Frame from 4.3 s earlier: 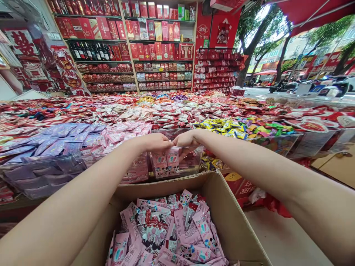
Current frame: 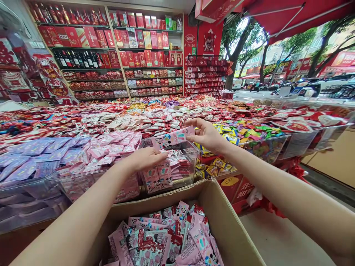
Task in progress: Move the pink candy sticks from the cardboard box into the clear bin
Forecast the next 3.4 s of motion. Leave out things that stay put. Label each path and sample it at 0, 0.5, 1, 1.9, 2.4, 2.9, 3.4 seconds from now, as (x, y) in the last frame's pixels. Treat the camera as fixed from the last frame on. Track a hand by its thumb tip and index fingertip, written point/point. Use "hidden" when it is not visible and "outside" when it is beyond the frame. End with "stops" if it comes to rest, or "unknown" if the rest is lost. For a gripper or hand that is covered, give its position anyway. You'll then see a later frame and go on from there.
pink candy stick packet: (175, 137) (174, 146) (166, 154) hidden hidden hidden hidden
right hand: (186, 138)/(186, 126) (176, 139)/(174, 133) (163, 152)/(162, 151) (172, 153)/(168, 155) (196, 227)/(194, 227) (197, 224)/(190, 228) (193, 187)/(195, 188)

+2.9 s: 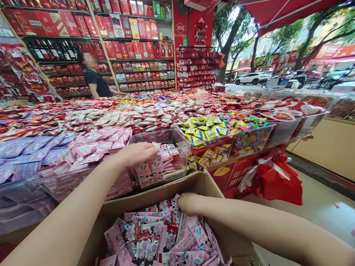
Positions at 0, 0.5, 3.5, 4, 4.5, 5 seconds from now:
pink candy stick packet: hidden (168, 187) (156, 140) (156, 159) stops
left hand: (158, 149)/(158, 149) (159, 148)/(157, 154) (157, 148)/(150, 156) (157, 145)/(154, 143) (156, 146)/(149, 157) (157, 145)/(152, 154)
right hand: (190, 214)/(184, 218) (184, 180)/(186, 181) (163, 147)/(164, 144) (161, 163)/(161, 156) (165, 149)/(159, 152) unknown

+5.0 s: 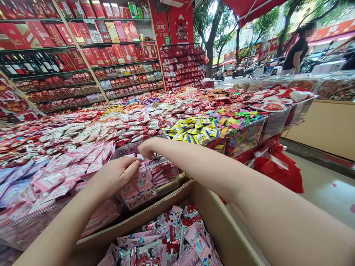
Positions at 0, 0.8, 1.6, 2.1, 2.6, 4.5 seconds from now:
pink candy stick packet: (143, 180) (144, 184) (142, 191) stops
pink candy stick packet: hidden hidden hidden outside (161, 248) (155, 186)
left hand: (140, 163)/(138, 172) (141, 166)/(142, 171) (140, 166)/(141, 172) (140, 165)/(141, 172) (140, 166)/(138, 177) (144, 166)/(148, 171)

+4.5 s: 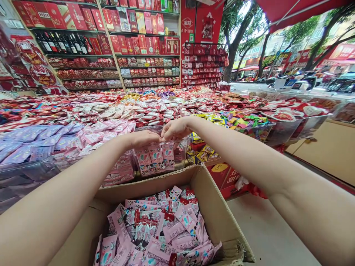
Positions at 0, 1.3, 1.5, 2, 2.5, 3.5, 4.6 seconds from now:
pink candy stick packet: hidden (191, 225) (181, 223) (172, 133) (169, 142) (169, 144) hidden
right hand: (165, 144)/(164, 142) (182, 221)/(181, 220) (176, 210)/(177, 212) (172, 121)/(173, 122) (166, 144)/(165, 144) (166, 144)/(168, 142) (174, 228)/(170, 223)

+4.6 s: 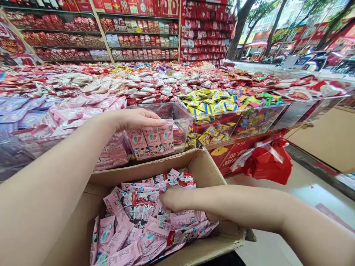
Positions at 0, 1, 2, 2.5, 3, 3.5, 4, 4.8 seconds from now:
pink candy stick packet: hidden (170, 172) (166, 122) (167, 121) hidden hidden hidden hidden
pink candy stick packet: hidden hidden hidden hidden hidden (162, 205) (152, 204) (167, 169)
left hand: (166, 124)/(166, 128) (166, 125)/(166, 129) (166, 122)/(168, 126) (165, 121)/(165, 116) (167, 124)/(167, 127) stops
right hand: (171, 209)/(167, 204) (188, 176)/(180, 156) (161, 119)/(161, 116) (164, 121)/(162, 120) (180, 173)/(177, 176) (167, 199)/(165, 198) (145, 196)/(150, 191) (186, 179)/(184, 176)

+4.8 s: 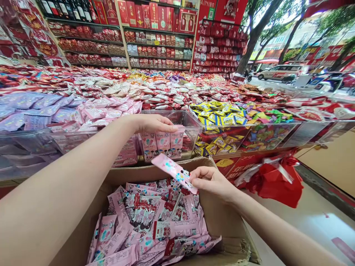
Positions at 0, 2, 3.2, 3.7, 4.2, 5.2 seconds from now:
pink candy stick packet: (175, 173) (177, 108) (175, 119) (175, 124) (176, 126) hidden
right hand: (193, 185)/(191, 182) (174, 107)/(182, 110) (176, 122)/(178, 123) (169, 122)/(170, 126) (173, 129)/(172, 130) (182, 160)/(181, 165)

